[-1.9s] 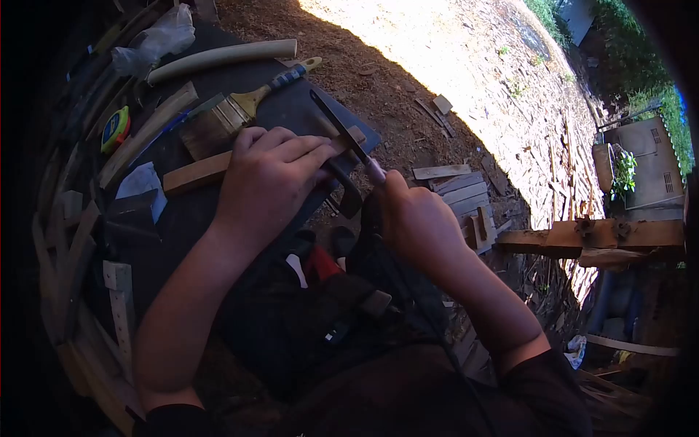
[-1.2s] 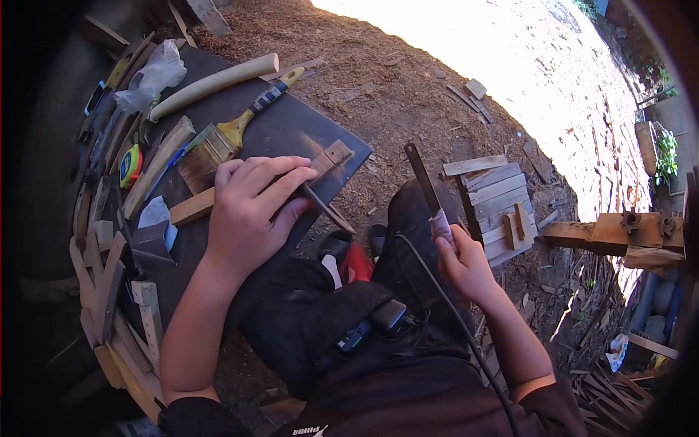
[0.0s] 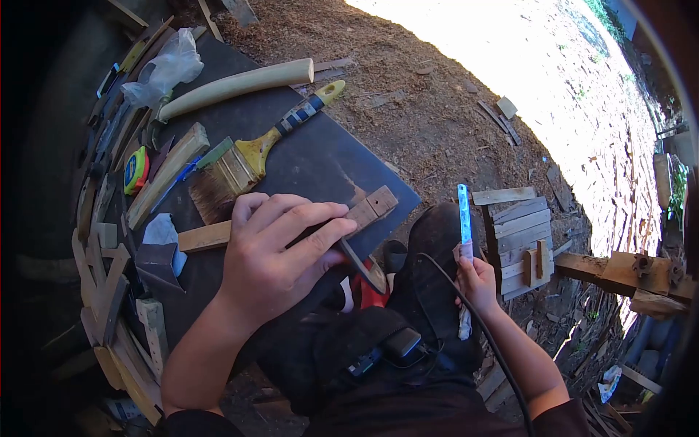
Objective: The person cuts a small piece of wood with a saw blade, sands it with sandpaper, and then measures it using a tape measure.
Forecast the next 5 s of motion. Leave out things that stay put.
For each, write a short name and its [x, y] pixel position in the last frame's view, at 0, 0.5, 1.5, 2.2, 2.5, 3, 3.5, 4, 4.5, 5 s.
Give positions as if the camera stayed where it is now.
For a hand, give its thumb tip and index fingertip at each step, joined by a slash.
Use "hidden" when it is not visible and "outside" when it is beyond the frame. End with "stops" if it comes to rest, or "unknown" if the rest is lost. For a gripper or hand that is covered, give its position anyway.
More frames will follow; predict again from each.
hacksaw blade with wrapped handle: [465, 240] [467, 236] [468, 236] [461, 227] [463, 231] [402, 230] [408, 247] [402, 253] [391, 242] [397, 241]
left hand: [327, 260]/[347, 226] [328, 260]/[346, 224] [327, 258]/[339, 227] [340, 259]/[342, 233] [335, 259]/[348, 226] [335, 268]/[355, 228] [347, 260]/[354, 230] [337, 244]/[351, 224] stops
right hand: [463, 257]/[459, 274] [464, 252]/[460, 269] [466, 251]/[460, 267] [460, 242]/[456, 260] [465, 246]/[458, 250] [449, 307]/[427, 248] [449, 319]/[428, 273] [443, 311]/[417, 269] [432, 303]/[406, 261] [429, 302]/[414, 261]

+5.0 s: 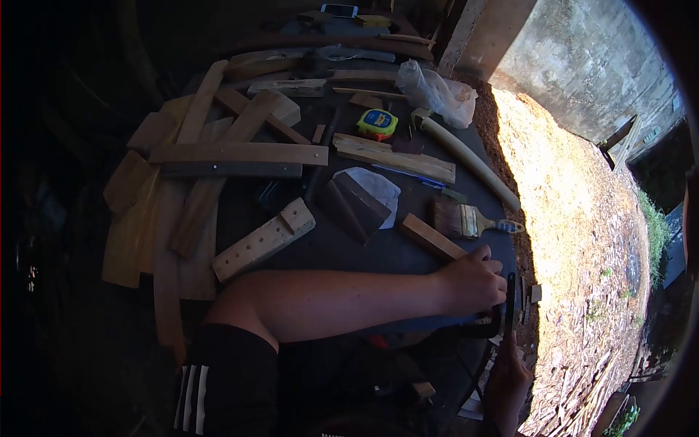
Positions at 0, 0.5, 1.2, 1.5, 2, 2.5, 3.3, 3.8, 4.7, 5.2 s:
right hand: [501, 356]/[513, 330] [499, 371]/[514, 341] [501, 372]/[511, 340] [499, 372]/[510, 339] [491, 369]/[511, 339] [490, 368]/[510, 340] [492, 368]/[509, 339] [493, 369]/[511, 339] [506, 357]/[514, 326] [502, 360]/[516, 325]

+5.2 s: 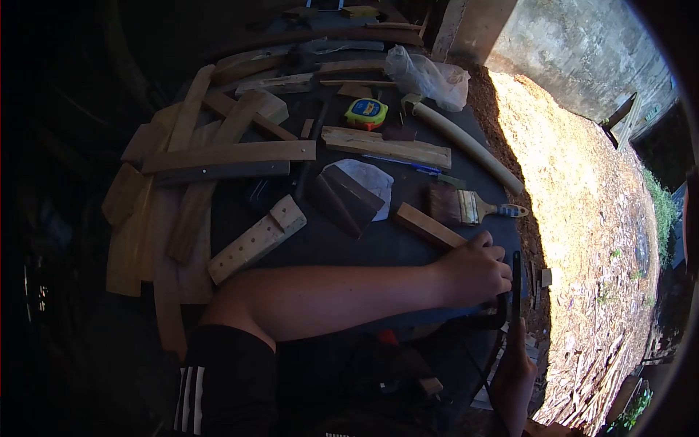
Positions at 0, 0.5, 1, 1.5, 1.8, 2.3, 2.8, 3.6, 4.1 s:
hacksaw blade with wrapped handle: [517, 298] [517, 308] [517, 306] [517, 296] [515, 305] [515, 312] [517, 310] [517, 269] [516, 274]
right hand: [509, 352]/[523, 315] [512, 353]/[523, 313] [513, 357]/[526, 314] [501, 348]/[527, 303] [506, 356]/[524, 314] [500, 364]/[525, 322] [508, 361]/[524, 320] [508, 334]/[525, 288] [508, 336]/[524, 289]

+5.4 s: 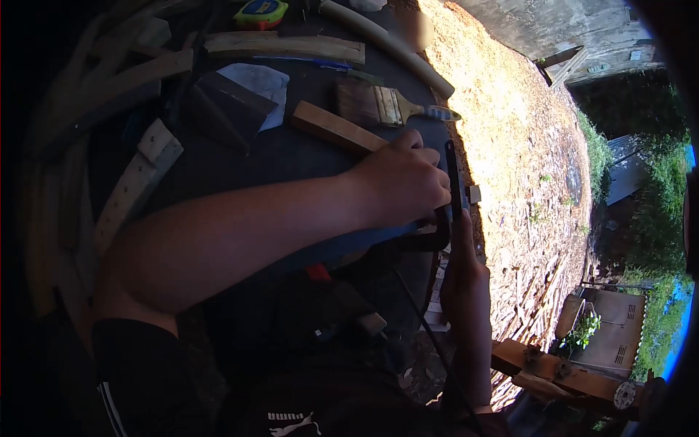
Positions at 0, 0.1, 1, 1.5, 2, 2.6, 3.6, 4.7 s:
hacksaw blade with wrapped handle: [457, 200] [453, 179] [455, 183] [454, 178] [455, 189] [454, 182] [454, 184] [458, 246]
right hand: [460, 264]/[467, 211] [456, 249]/[462, 196] [460, 259]/[465, 208] [455, 251]/[466, 201] [461, 261]/[466, 206] [453, 256]/[467, 200] [451, 243]/[466, 200] [452, 277]/[455, 273]

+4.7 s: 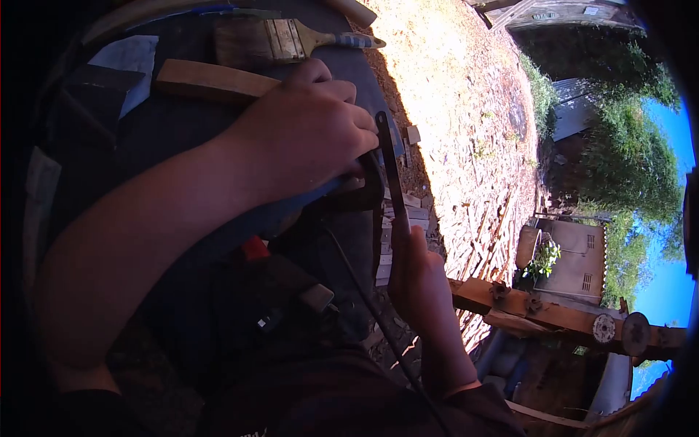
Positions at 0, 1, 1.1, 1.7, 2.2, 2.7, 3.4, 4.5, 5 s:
hacksaw blade with wrapped handle: [396, 197] [395, 163] [383, 136] [379, 131] [385, 142] [387, 162] [382, 135] [394, 207] [389, 144]
right hand: [394, 235]/[398, 229] [401, 208]/[406, 214] [392, 184]/[396, 189] [385, 185]/[392, 190] [389, 192]/[393, 196] [389, 202]/[392, 207] [390, 188]/[393, 191] [404, 293]/[419, 252] [386, 239]/[416, 176]

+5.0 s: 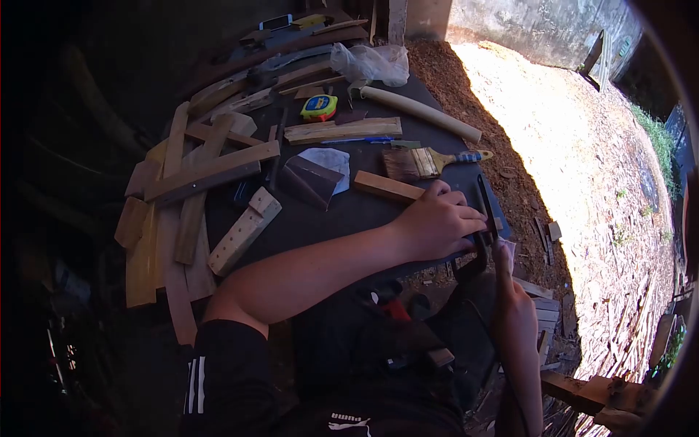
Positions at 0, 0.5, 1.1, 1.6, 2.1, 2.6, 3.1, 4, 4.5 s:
hacksaw blade with wrapped handle: [494, 227] [489, 215] [488, 212] [489, 214] [493, 226] [496, 241] [499, 247] [491, 217] [490, 214]
right hand: [494, 299]/[510, 247] [495, 282]/[503, 231] [500, 288]/[502, 233] [502, 283]/[502, 234] [503, 295]/[507, 245] [505, 299]/[508, 253] [504, 297]/[507, 254] [504, 278]/[502, 234] [502, 282]/[501, 242]

